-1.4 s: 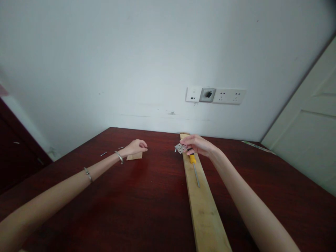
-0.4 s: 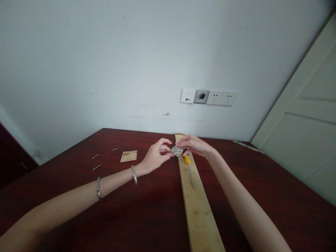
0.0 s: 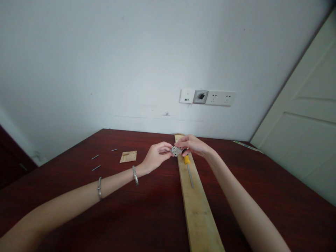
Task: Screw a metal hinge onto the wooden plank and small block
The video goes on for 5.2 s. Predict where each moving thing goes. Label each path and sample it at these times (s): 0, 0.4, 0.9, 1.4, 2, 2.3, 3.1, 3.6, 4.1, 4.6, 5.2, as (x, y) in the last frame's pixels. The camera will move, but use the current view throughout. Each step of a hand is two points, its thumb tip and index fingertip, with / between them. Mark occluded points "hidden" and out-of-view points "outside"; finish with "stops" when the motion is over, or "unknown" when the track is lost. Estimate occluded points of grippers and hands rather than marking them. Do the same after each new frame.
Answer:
metal hinge: (176, 151) (176, 151) (165, 157) (127, 170) (119, 176) stops
yellow and black screwdriver: (188, 165) (188, 165) (188, 165) (188, 165) (188, 165) (188, 165) (187, 165) (191, 163) (226, 163) (238, 162) (210, 153)
long wooden plank: (193, 188) (193, 188) (193, 188) (193, 188) (193, 188) (193, 188) (193, 188) (193, 188) (195, 192) (191, 192) (147, 147)
metal screw: (172, 151) (172, 151) (155, 142) (100, 150) (91, 165) (90, 166) (87, 168) stops
left hand: (174, 155)/(174, 150) (174, 153)/(174, 152) (155, 144)/(156, 144) (100, 150)/(100, 151) (89, 166)/(92, 167) (88, 168)/(91, 169) (120, 166)/(126, 163) (158, 169)/(164, 163) (191, 165)/(197, 169) (178, 164)/(192, 171) (131, 136)/(145, 130)
right hand: (173, 146)/(176, 149) (173, 146)/(175, 150) (162, 151)/(165, 154) (129, 164)/(131, 167) (119, 171)/(123, 174) (118, 173)/(122, 173) (176, 150)/(180, 143) (186, 156)/(187, 154) (215, 152)/(213, 151) (225, 148)/(224, 152) (203, 145)/(204, 150)

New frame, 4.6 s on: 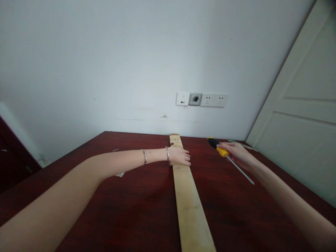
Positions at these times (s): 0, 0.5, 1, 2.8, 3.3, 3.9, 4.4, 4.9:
yellow and black screwdriver: (227, 156) (203, 150) hidden (139, 150) stops
long wooden plank: (184, 183) (144, 142) (106, 130) (98, 143) (96, 145) (86, 149) stops
left hand: (175, 161)/(188, 168) (131, 135)/(144, 130) (96, 141)/(102, 132) (98, 150)/(100, 148) (99, 151)/(102, 147) (133, 141)/(134, 130) (167, 156)/(163, 144) (169, 155)/(163, 147)
right hand: (216, 145)/(216, 149) (197, 143)/(199, 148) unknown

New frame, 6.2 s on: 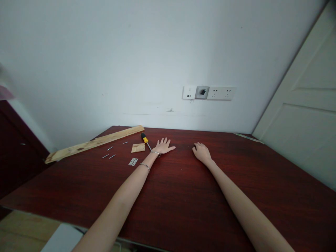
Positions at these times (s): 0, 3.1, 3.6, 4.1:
long wooden plank: (100, 141) (99, 135) (126, 121) (164, 130)
left hand: (176, 147)/(170, 140) (69, 156)/(81, 145) (82, 127)/(96, 119) (132, 117)/(140, 114)
right hand: (194, 148)/(195, 145) (130, 133)/(127, 129) (143, 130)/(143, 121) (173, 144)/(176, 131)

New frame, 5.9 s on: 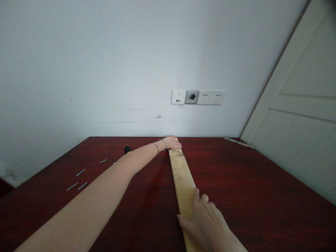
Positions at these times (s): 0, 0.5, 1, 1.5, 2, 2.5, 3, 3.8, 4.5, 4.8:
long wooden plank: (184, 183) (183, 184) (180, 186) (177, 185) (178, 185) (179, 191) stops
left hand: (176, 145)/(180, 148) (176, 145)/(180, 147) (175, 145)/(179, 147) (172, 145)/(177, 148) (171, 146)/(177, 148) (156, 140)/(164, 135) (129, 149)/(134, 147) (125, 178)/(130, 162) (123, 179)/(129, 163) (123, 178)/(127, 164)
right hand: (182, 214)/(195, 195) (180, 212)/(196, 192) (174, 210)/(192, 189) (170, 210)/(188, 189) (169, 210)/(187, 188) (171, 171)/(177, 159) (158, 162)/(160, 159) (166, 162)/(167, 161) (168, 160)/(169, 159) (167, 160)/(168, 160)

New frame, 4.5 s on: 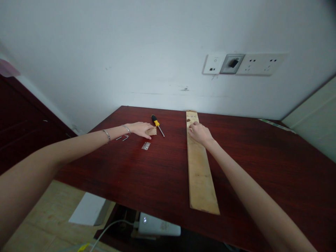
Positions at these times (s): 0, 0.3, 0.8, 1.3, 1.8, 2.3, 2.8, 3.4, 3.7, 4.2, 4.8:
small wooden block: (151, 131) (151, 131) (151, 125) (176, 133) (181, 138) (181, 140) (180, 139) stops
left hand: (151, 139)/(155, 128) (151, 138)/(153, 129) (149, 131)/(155, 122) (173, 141)/(179, 129) (178, 146)/(184, 134) (178, 148)/(184, 135) (178, 146)/(184, 133) (178, 147)/(184, 132) (179, 147)/(184, 132) (181, 114)/(183, 112) (148, 113)/(151, 112)
right hand: (190, 129)/(191, 130) (189, 129)/(190, 130) (193, 127)/(193, 127) (197, 133)/(196, 127) (201, 132)/(200, 125) (199, 136)/(198, 129) (199, 137)/(198, 130) (199, 137)/(197, 130) (199, 137)/(198, 130) (201, 132)/(199, 127) (150, 148)/(153, 139)

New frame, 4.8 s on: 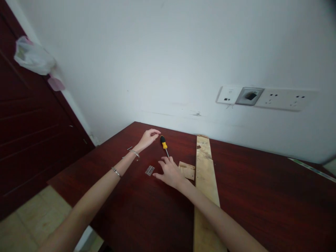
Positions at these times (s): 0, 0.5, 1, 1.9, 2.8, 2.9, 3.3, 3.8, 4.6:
metal hinge: (150, 170) (150, 171) (149, 171) (182, 162) (199, 164) (199, 164) (197, 167) (195, 170) (195, 172)
left hand: (158, 135)/(161, 134) (148, 153)/(151, 153) (140, 163)/(144, 164) (179, 141)/(181, 140) (198, 173)/(205, 164) (198, 172)/(203, 164) (195, 172)/(196, 166) (192, 174)/(191, 167) (192, 177)/(191, 171)
right hand: (154, 175)/(158, 164) (146, 176)/(151, 168) (147, 175)/(151, 169) (180, 165)/(182, 158) (199, 168)/(200, 159) (199, 169)/(200, 160) (196, 171)/(198, 162) (197, 176)/(196, 159) (198, 178)/(197, 166)

